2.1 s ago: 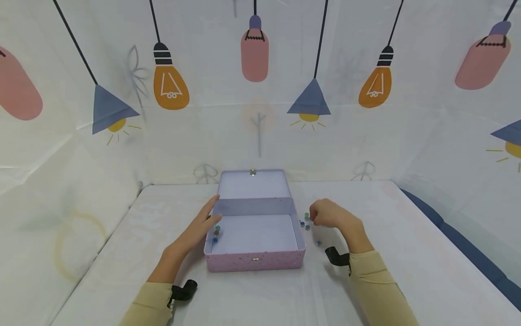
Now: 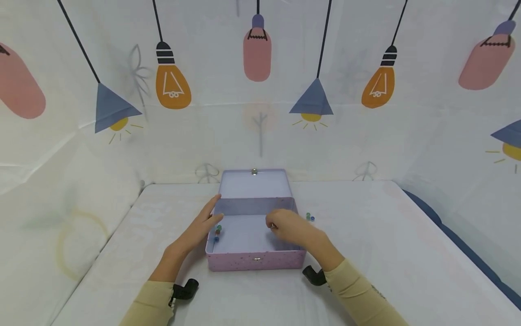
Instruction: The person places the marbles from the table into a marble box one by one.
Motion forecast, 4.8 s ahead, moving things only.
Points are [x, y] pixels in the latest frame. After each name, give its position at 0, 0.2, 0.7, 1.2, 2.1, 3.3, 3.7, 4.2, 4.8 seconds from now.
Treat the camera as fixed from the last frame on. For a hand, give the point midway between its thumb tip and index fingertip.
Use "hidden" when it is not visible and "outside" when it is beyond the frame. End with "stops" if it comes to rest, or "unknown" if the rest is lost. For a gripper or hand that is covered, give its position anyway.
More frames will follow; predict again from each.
brownish glass marble: [272, 225] [268, 232] [270, 237] [271, 239] stops
right hand: [272, 231] [269, 238] [273, 245] [270, 241] [297, 208] [315, 236] [320, 245] [319, 242] [312, 234]

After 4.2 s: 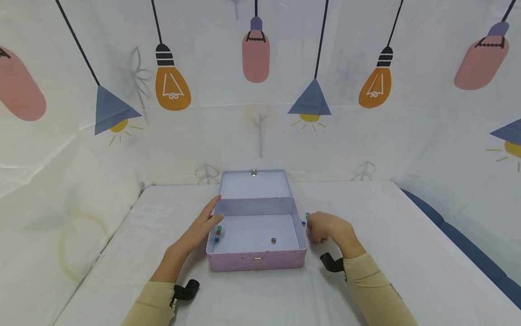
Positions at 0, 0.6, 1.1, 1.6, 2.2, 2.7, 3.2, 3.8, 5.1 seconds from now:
light blue glass marble: [320, 241] hidden hidden hidden [291, 201] [279, 212] [272, 225] [270, 233] [258, 243]
right hand: [319, 241] [312, 232] [309, 222] [302, 209] [289, 206] [276, 218] [270, 230] [271, 239] [268, 235]

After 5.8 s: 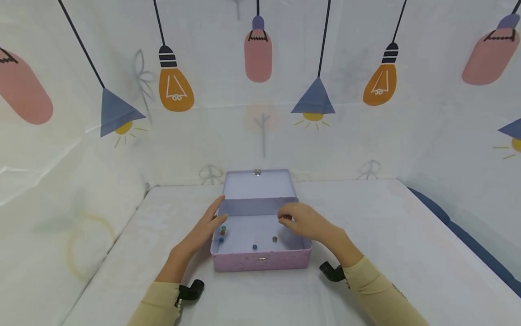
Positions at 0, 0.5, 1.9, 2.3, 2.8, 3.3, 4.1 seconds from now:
dark blue glass marble: hidden hidden [316, 216] [317, 216] [321, 212] [324, 212] [317, 201]
right hand: [280, 223] [294, 209] [317, 220] [317, 220] [322, 217] [325, 218] [316, 204]

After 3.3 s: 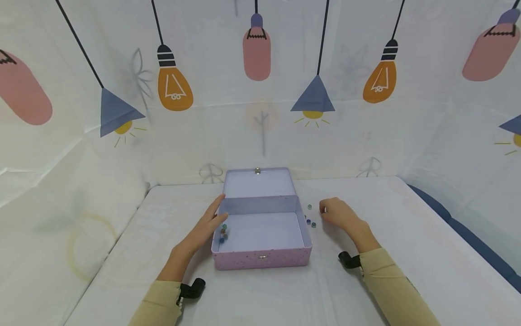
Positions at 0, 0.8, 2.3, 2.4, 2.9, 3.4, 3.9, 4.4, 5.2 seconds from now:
dark blue glass marble: [324, 210] [317, 199] [283, 222] [282, 225] [282, 231] [286, 236] [287, 234] [235, 226] [235, 226]
right hand: [325, 216] [316, 203] [280, 226] [280, 229] [282, 236] [288, 239] [288, 239] [281, 231] [290, 209]

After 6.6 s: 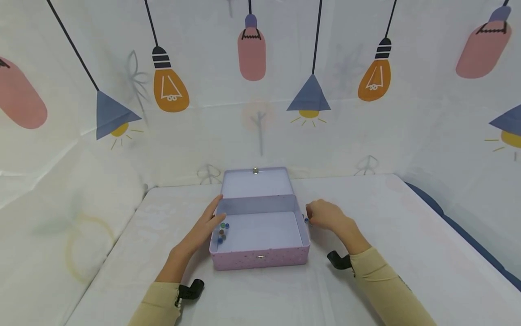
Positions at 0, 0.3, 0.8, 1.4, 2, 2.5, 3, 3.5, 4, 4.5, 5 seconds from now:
teal glass marble: hidden hidden hidden hidden [305, 203] [301, 195] [291, 197] [277, 210] [267, 223] [270, 229] [224, 241]
right hand: [314, 222] [313, 223] [312, 223] [312, 217] [305, 208] [300, 199] [289, 200] [276, 215] [267, 230] [274, 237] [272, 213]

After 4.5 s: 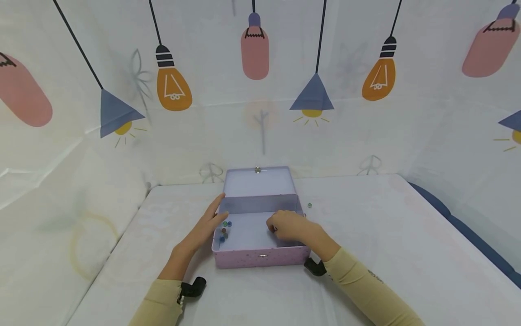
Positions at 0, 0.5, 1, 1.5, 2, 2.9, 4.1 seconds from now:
teal glass marble: [273, 229] [225, 241] stops
green glass marble: [309, 205] [309, 205] hidden hidden hidden [305, 206] [306, 193]
right hand: [277, 236] [274, 213] [295, 193] [303, 207] [302, 212] [304, 214] [303, 198]

